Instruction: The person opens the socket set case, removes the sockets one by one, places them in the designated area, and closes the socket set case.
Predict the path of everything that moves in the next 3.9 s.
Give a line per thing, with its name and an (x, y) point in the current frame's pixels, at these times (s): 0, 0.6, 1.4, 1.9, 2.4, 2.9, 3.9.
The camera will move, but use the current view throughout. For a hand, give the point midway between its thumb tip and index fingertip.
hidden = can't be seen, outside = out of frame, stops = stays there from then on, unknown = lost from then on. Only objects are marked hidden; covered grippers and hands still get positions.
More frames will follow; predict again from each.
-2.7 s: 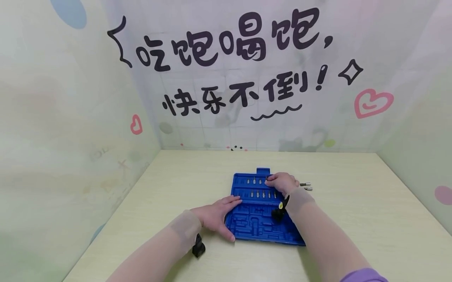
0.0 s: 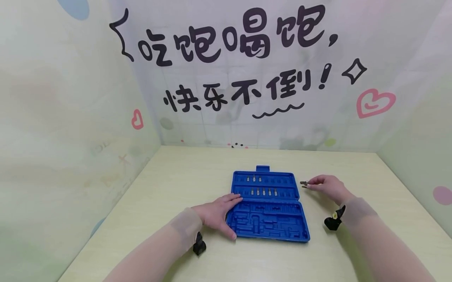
right hand: (300, 186) (302, 191) (302, 189) (296, 177) (266, 176) (256, 180) (255, 179)

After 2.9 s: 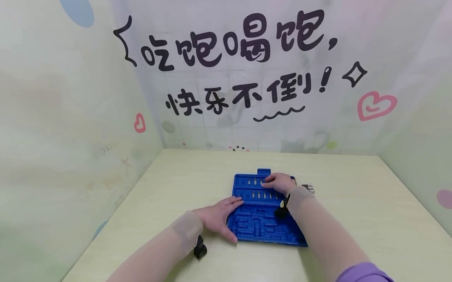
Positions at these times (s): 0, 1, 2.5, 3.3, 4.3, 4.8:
small silver bit socket: (261, 183) (261, 183) (261, 183) (261, 179) (285, 176) (303, 183)
right hand: (257, 183) (256, 182) (255, 182) (256, 178) (280, 177) (297, 184)

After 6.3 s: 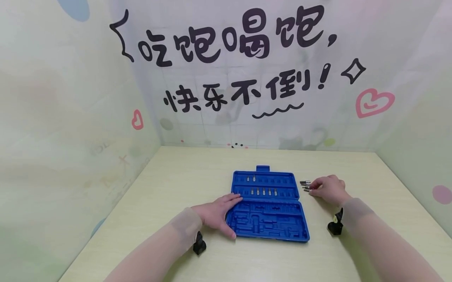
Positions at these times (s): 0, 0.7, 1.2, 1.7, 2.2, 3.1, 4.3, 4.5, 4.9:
right hand: (303, 191) (273, 176) (254, 174) (249, 175) (250, 179) (249, 179) (248, 179) (249, 178) (251, 174)

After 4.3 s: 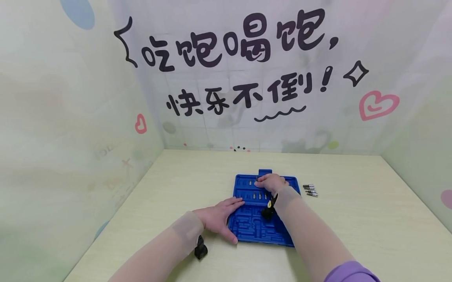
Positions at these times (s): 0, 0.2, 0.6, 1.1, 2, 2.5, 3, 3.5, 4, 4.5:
small silver bit socket: (256, 184) (256, 183) (260, 177) (258, 177) (291, 178) (308, 189) (313, 197) stops
right hand: (250, 182) (251, 181) (253, 178) (253, 179) (285, 181) (303, 192) (307, 198) (307, 198) (305, 193) (278, 182)

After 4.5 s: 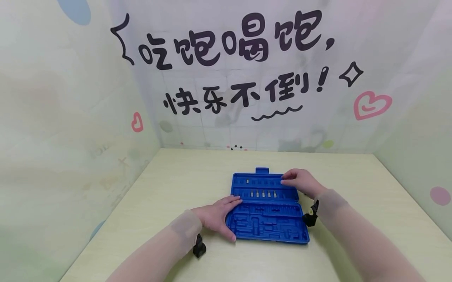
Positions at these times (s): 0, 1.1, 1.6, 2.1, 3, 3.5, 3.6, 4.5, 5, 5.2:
right hand: (275, 180) (243, 182) (242, 181) (242, 181) (242, 181) (242, 181) (242, 181) (242, 178) (246, 178) (246, 179)

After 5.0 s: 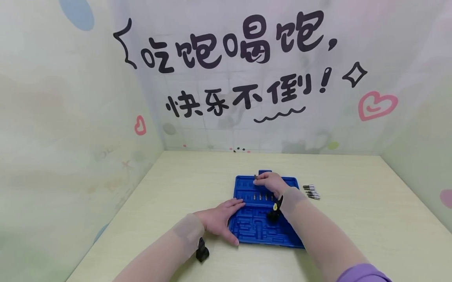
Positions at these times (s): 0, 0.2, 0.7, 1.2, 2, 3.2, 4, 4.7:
small silver bit socket: (256, 178) (255, 179) (262, 179) (285, 182) (313, 196) (317, 202) hidden hidden
right hand: (248, 180) (249, 181) (257, 180) (278, 183) (307, 197) (308, 199) (276, 194) (268, 196)

